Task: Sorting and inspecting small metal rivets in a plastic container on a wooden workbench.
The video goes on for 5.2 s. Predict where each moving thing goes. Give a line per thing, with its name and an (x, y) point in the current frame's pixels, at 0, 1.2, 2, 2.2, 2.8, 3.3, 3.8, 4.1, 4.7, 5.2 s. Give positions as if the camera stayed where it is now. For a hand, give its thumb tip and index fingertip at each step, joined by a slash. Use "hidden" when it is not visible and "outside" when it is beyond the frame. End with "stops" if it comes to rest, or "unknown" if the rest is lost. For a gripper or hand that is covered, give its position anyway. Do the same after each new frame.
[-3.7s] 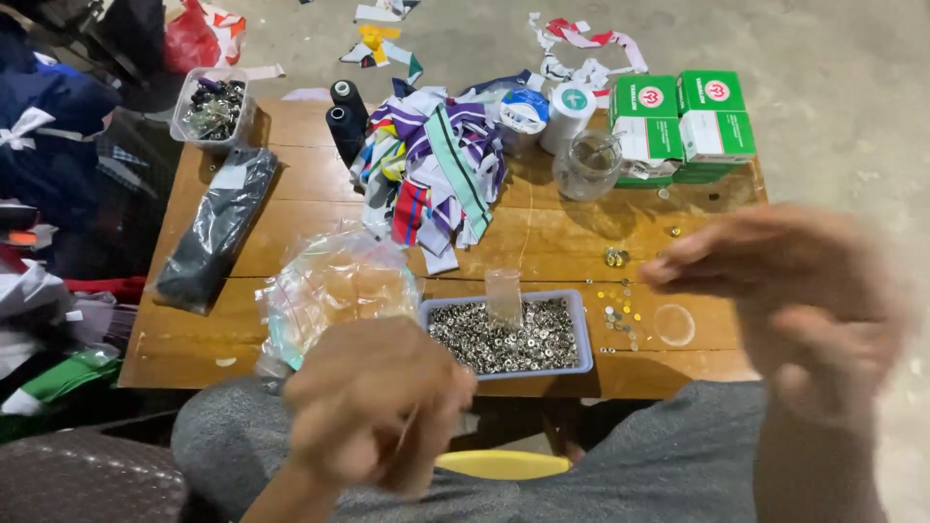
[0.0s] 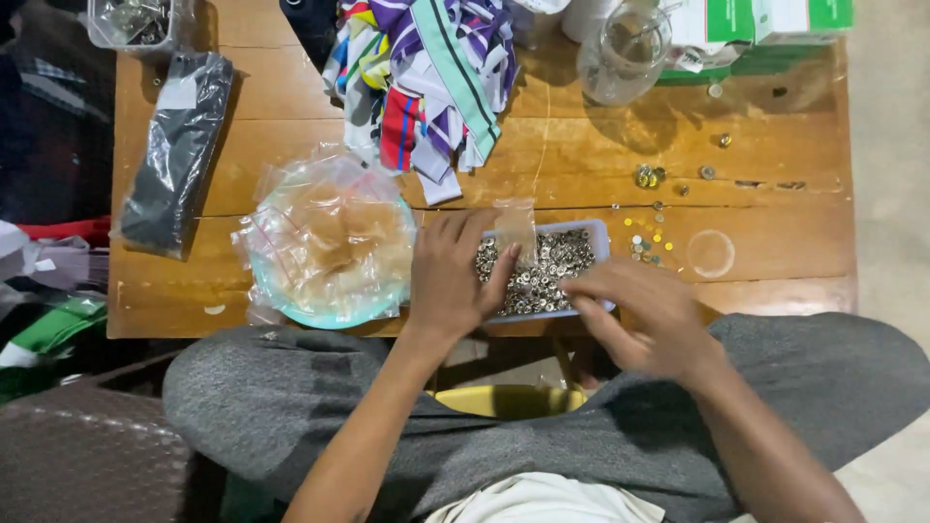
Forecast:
small clear plastic zip bag: (514, 234) (465, 242) (476, 254) (478, 263) (463, 262) (477, 265) (491, 266) (475, 269) (498, 276) (488, 255)
left hand: (517, 249)/(504, 225) (494, 258)/(476, 244) (504, 264)/(488, 237) (513, 279)/(489, 235) (488, 276)/(465, 237) (497, 280)/(477, 242) (508, 279)/(492, 243) (492, 283)/(476, 249) (520, 290)/(503, 255) (518, 268)/(502, 234)
right hand: (585, 317)/(569, 297) (555, 276)/(542, 267) (567, 280)/(546, 266) (566, 272)/(547, 260) (537, 274)/(533, 264) (534, 267)/(525, 257) (535, 264)/(527, 253) (538, 266)/(528, 254) (536, 268)/(520, 258) (539, 281)/(524, 268)

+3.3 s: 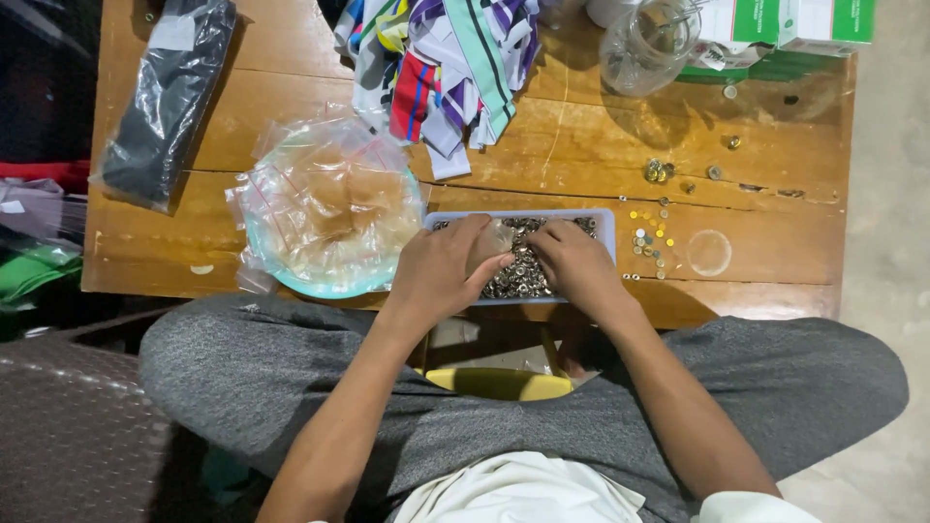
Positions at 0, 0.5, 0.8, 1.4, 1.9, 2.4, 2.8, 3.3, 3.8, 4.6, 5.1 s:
small clear plastic zip bag: (490, 244) (502, 246) (485, 248) (509, 257) (503, 235) (499, 237) (499, 244) (511, 254) stops
left hand: (506, 261)/(488, 221) (517, 262)/(502, 224) (499, 264)/(484, 229) (528, 274)/(512, 237) (531, 251)/(515, 215) (522, 249)/(509, 213) (522, 261)/(508, 220) (532, 272)/(519, 234) stops
right hand: (537, 253)/(529, 242) (539, 250)/(531, 239) (541, 252)/(532, 240) (545, 253)/(531, 241) (543, 267)/(528, 253) (525, 262)/(525, 250) (553, 249)/(550, 237) (544, 250)/(540, 243) (555, 267)/(544, 254) (567, 250)/(552, 234) (540, 265)/(538, 254)

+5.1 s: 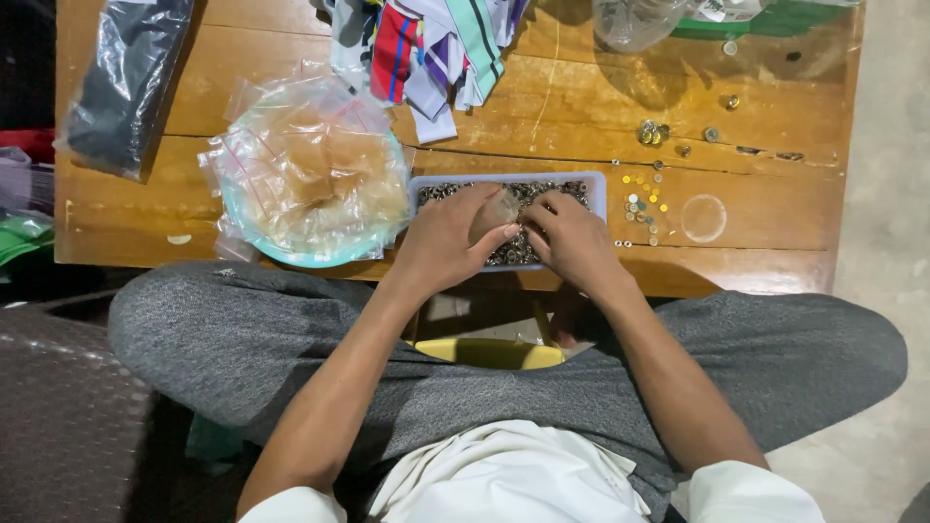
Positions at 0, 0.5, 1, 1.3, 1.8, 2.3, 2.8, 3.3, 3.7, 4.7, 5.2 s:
small clear plastic zip bag: (496, 212) (494, 215) (496, 220) (509, 225) (497, 212) (495, 217) (499, 210) (496, 217) (508, 224) (497, 210) (503, 211)
right hand: (529, 232)/(526, 222) (526, 233)/(526, 222) (538, 218)/(537, 205) (544, 218)/(535, 207) (535, 212)/(538, 199) (536, 210)/(540, 200) (536, 216)/(531, 204) (543, 201)/(546, 196) (537, 205)/(532, 205) (548, 212)/(532, 192) (545, 216)/(538, 199)

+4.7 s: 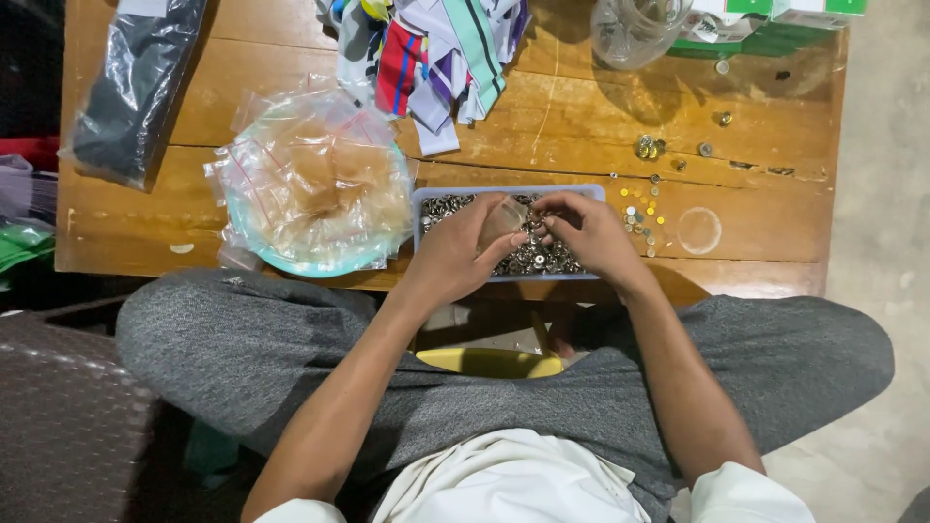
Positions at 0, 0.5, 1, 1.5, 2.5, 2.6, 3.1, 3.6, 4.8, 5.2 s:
left hand: (524, 236)/(511, 203) (525, 239)/(509, 203) (524, 254)/(513, 214) (519, 251)/(510, 214) (512, 247)/(501, 208) (512, 246)/(502, 207) (511, 245)/(500, 208) (512, 246)/(501, 209) (515, 244)/(503, 207) (497, 235)/(485, 195)
right hand: (551, 223)/(535, 203) (548, 227)/(542, 210) (535, 225)/(534, 221) (552, 227)/(543, 205) (522, 245)/(520, 218) (532, 240)/(522, 221) (553, 231)/(528, 210) (565, 233)/(545, 210) (557, 221)/(547, 209) (530, 239)/(519, 217)

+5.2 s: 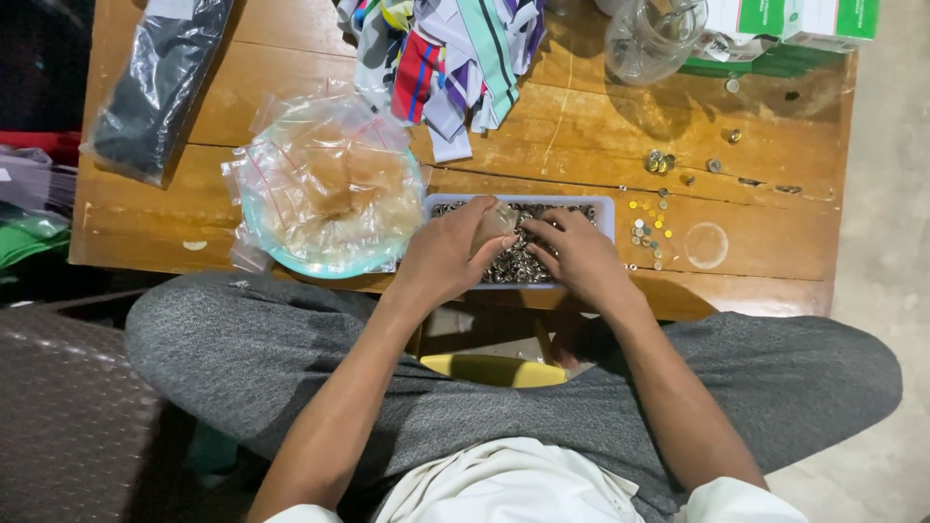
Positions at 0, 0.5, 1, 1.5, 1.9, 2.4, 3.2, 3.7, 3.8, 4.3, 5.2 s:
small clear plastic zip bag: (496, 224) (499, 224) (497, 227) (509, 241) (495, 225) stops
left hand: (506, 244)/(494, 204) (513, 244)/(498, 204) (511, 246)/(497, 206) (518, 257)/(511, 219) (509, 244)/(495, 201) stops
right hand: (535, 249)/(525, 228) (529, 247)/(522, 230) (535, 240)/(539, 230) (535, 236)/(533, 227) (512, 248)/(514, 237) (545, 234)/(540, 224) (541, 256)/(539, 244) (550, 236)/(548, 225) (548, 238)/(547, 222) (548, 228)/(538, 219) (514, 255)/(515, 244)

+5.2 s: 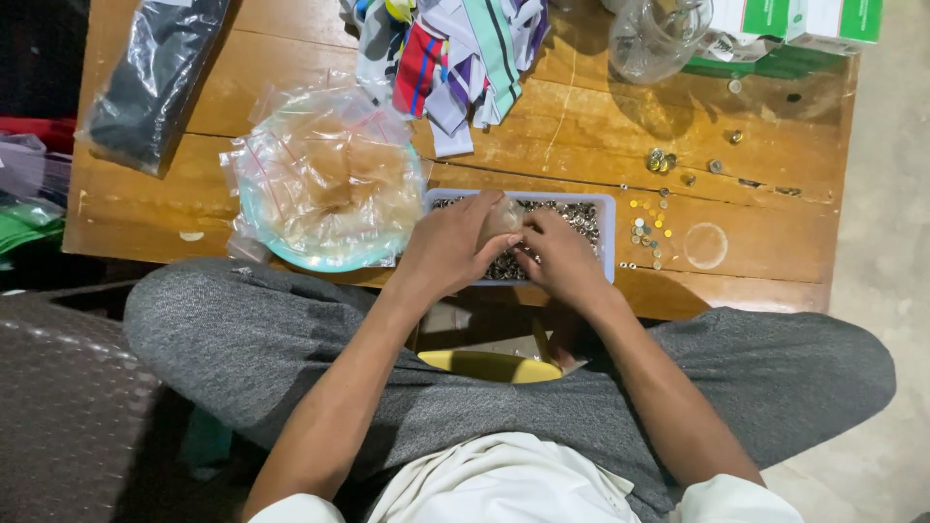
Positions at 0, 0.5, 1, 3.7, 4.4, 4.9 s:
left hand: (514, 239)/(502, 199) (516, 240)/(503, 199) (515, 241)/(503, 201) (524, 256)/(512, 213) (522, 237)/(508, 196) (504, 236)/(488, 187)
right hand: (519, 248)/(519, 237) (516, 245)/(522, 240) (515, 248)/(519, 239) (919, 273)/(878, 288) outside (549, 237)/(539, 216)

